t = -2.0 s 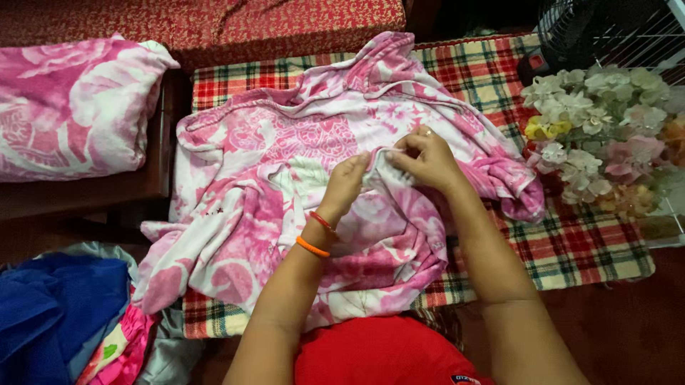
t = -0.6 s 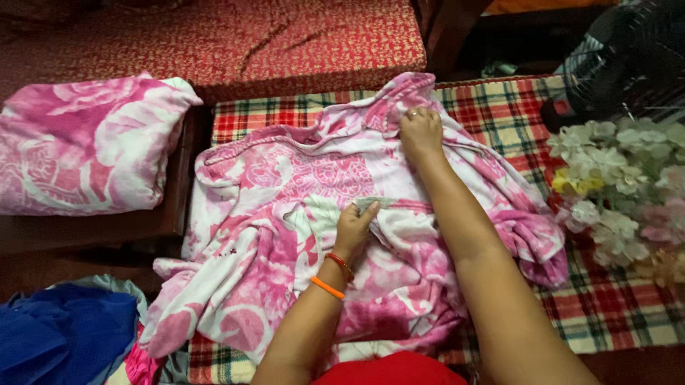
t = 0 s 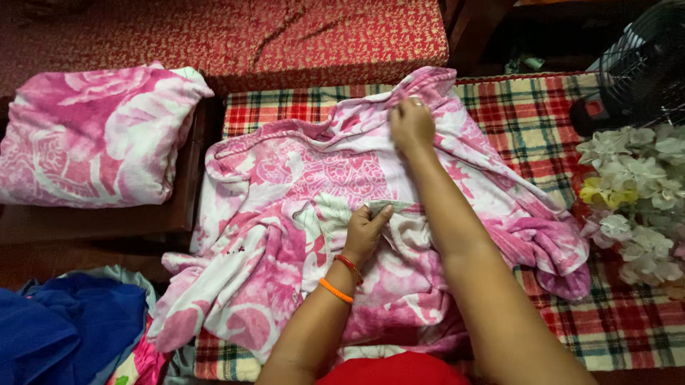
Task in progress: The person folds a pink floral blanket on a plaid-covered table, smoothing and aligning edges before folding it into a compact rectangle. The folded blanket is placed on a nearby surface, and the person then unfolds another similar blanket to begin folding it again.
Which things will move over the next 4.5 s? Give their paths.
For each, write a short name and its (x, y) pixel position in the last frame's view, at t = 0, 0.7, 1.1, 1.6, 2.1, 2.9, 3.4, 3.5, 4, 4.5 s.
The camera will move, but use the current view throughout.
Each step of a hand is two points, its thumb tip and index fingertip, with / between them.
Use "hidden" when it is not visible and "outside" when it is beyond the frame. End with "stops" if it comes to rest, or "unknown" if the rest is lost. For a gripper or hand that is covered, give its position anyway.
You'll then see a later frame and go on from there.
pink floral blanket: (359, 214) (359, 231) (354, 237) (366, 231) (364, 234) (357, 232) (371, 232) (369, 231) (370, 217) (367, 223)
left hand: (388, 209)/(393, 210) (457, 213)/(460, 204) (471, 218)/(458, 184) (406, 281)/(409, 244) (381, 293)/(374, 285) (410, 379)/(405, 349) (321, 277)/(328, 270) (322, 280)/(333, 268) (269, 202)/(276, 203) (326, 222)/(323, 214)
right hand: (395, 109)/(399, 106) (477, 194)/(457, 192) (511, 157)/(519, 168) (570, 110)/(584, 115) (554, 123)/(569, 125) (504, 143)/(522, 141) (525, 133)/(543, 133) (525, 131)/(542, 132) (548, 121)/(564, 120) (528, 147)/(536, 139)

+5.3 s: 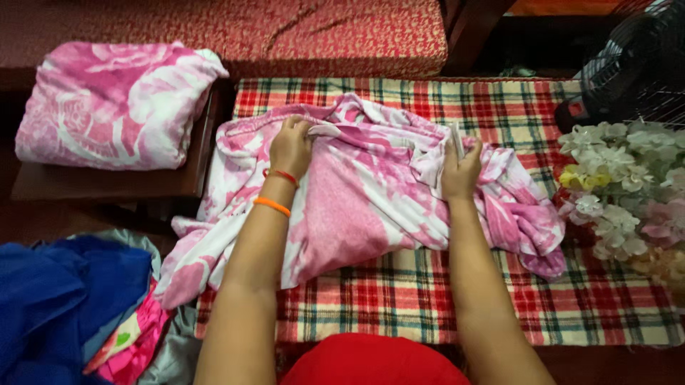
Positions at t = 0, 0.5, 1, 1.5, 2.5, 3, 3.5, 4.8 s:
pink floral blanket: (359, 192) (363, 183) (354, 171) (368, 144) (352, 215) (346, 179) (317, 117) (338, 128)
left hand: (312, 135)/(311, 129) (326, 136)/(325, 130) (284, 109)/(269, 85) (239, 113)/(240, 101) (347, 230)/(361, 200) (297, 179)/(302, 149) (273, 127)/(241, 117) (257, 140)/(267, 136)
right hand: (449, 140)/(470, 134) (482, 160)/(499, 157) (492, 132)/(514, 118) (504, 47)/outside (482, 164)/(495, 153) (517, 27)/(501, 28) (375, 154)/(374, 161) (433, 137)/(409, 126)

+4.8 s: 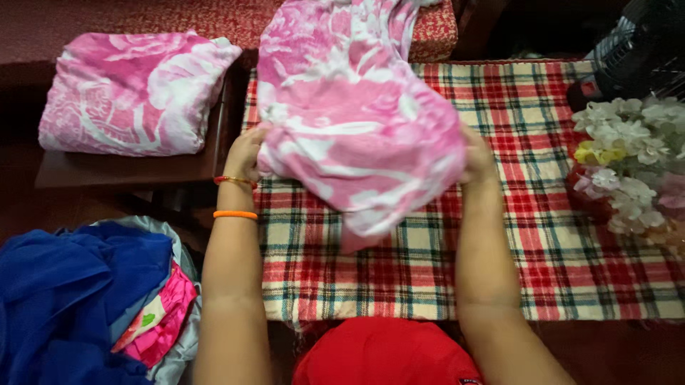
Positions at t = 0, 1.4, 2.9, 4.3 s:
pink floral blanket: (348, 112) (371, 142) (365, 156) (363, 169)
left hand: (268, 127)/(277, 123) (335, 198)/(326, 198) (290, 164)/(293, 158) (388, 236)/(391, 232)
right hand: (444, 118)/(420, 108) (407, 183)/(405, 180) (475, 210)/(476, 186) (507, 233)/(514, 214)

